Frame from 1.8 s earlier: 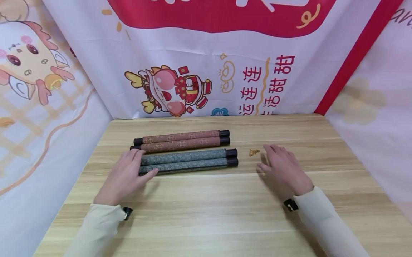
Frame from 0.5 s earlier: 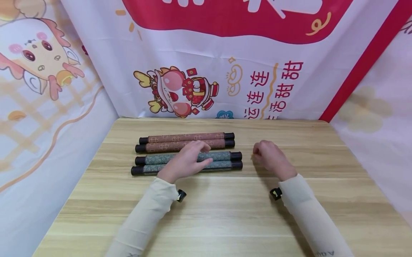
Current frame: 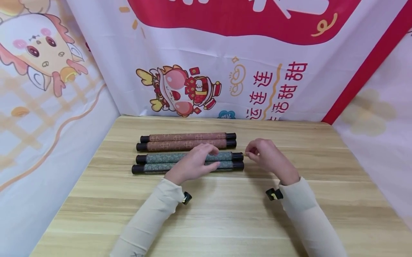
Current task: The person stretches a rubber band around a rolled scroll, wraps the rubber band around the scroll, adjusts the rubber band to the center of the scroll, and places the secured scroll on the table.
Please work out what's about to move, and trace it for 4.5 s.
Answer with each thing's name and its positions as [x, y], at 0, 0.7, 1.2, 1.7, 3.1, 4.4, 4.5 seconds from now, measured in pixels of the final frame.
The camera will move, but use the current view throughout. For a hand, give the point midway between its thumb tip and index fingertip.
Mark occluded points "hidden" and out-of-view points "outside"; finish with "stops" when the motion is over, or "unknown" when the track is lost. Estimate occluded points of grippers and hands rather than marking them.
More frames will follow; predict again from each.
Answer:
yellow rubber band: [244, 156] [233, 158] [227, 163] [226, 161] [218, 163] [223, 159] [223, 158]
left hand: [216, 159] [219, 161] [224, 165] [218, 161] [212, 156] [213, 161] [212, 160]
right hand: [243, 155] [232, 160] [225, 165] [229, 163] stops

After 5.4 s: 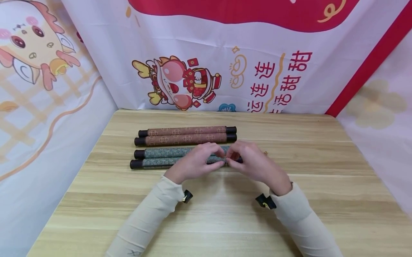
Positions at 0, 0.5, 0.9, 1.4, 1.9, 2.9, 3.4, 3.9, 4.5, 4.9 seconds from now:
yellow rubber band: [225, 160] [225, 159] [225, 159] [224, 160] [225, 158] [237, 156] [241, 156] [248, 151] stops
left hand: [222, 160] [219, 160] [218, 159] [218, 159] [220, 159] [212, 154] [206, 153] [202, 155] [201, 157] [200, 160]
right hand: [223, 161] [225, 161] [225, 162] [222, 160] [222, 161] [235, 153] [242, 152] [249, 151] [252, 151] [253, 151]

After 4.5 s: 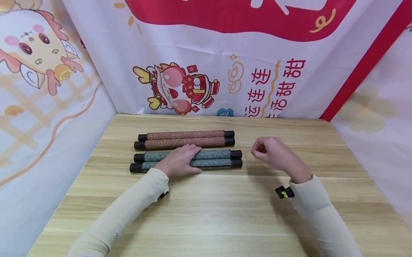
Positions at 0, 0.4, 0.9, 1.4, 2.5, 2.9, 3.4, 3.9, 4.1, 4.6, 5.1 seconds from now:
green patterned rolled scroll: [187, 160] [186, 163] [190, 170] [189, 166] [197, 172] [201, 177] [202, 173] [196, 168] [198, 167] [202, 174] [204, 175]
yellow rubber band: [248, 153] [248, 155] [244, 155] [244, 157] [243, 160] [254, 173] [247, 163] [240, 153] [240, 150] [238, 155] [235, 161]
left hand: [199, 159] [199, 163] [202, 169] [200, 164] [207, 169] [213, 176] [211, 171] [207, 165] [209, 163] [214, 170] [219, 171]
right hand: [250, 154] [250, 154] [245, 155] [244, 160] [242, 155] [241, 159] [240, 162] [241, 165] [239, 165] [239, 156] [234, 149]

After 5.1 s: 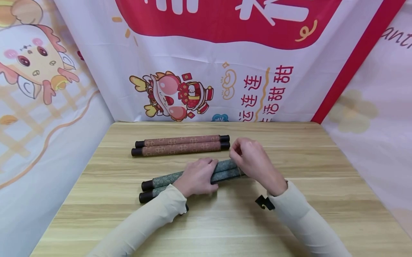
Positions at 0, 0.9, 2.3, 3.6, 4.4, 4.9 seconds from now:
green patterned rolled scroll: [201, 178] [188, 166] [186, 160] [195, 164] stops
yellow rubber band: [230, 163] [221, 155] [221, 151] [223, 159] stops
left hand: [216, 173] [219, 150] [214, 135] [228, 163] [225, 158] [229, 158]
right hand: [229, 151] [220, 173] [230, 177] [236, 146] stops

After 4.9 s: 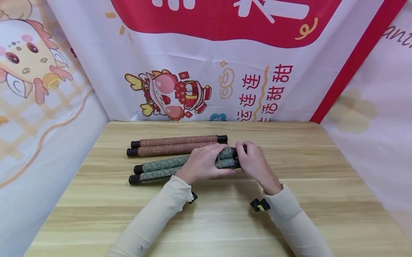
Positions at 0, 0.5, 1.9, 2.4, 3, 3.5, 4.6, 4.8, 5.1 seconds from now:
yellow rubber band: [218, 159] [215, 160] [207, 161] [208, 162] [200, 162] hidden [187, 165] stops
left hand: [227, 159] [218, 160] [207, 162] [219, 160] [210, 160] [217, 160] [186, 165] [192, 165] [187, 166]

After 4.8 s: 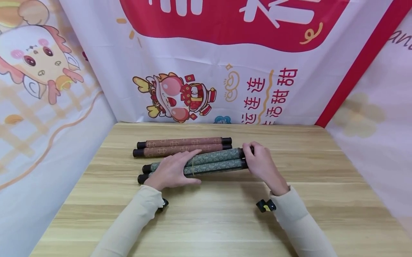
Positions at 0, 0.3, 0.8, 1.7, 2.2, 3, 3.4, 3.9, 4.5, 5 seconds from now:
green patterned rolled scroll: [198, 164] [199, 165] [198, 167] [187, 166] stops
yellow rubber band: hidden hidden hidden [261, 162] [260, 163] [248, 156] [232, 162] [229, 164] [227, 158] [227, 161]
left hand: [197, 165] [192, 166] [193, 167] [187, 165] [191, 162] [218, 163] [224, 166] [222, 164] [215, 160] [221, 164]
right hand: [240, 146] [240, 147] [240, 152] [258, 159] [258, 163] [246, 157] [232, 162] [228, 165] [233, 161] [224, 167]

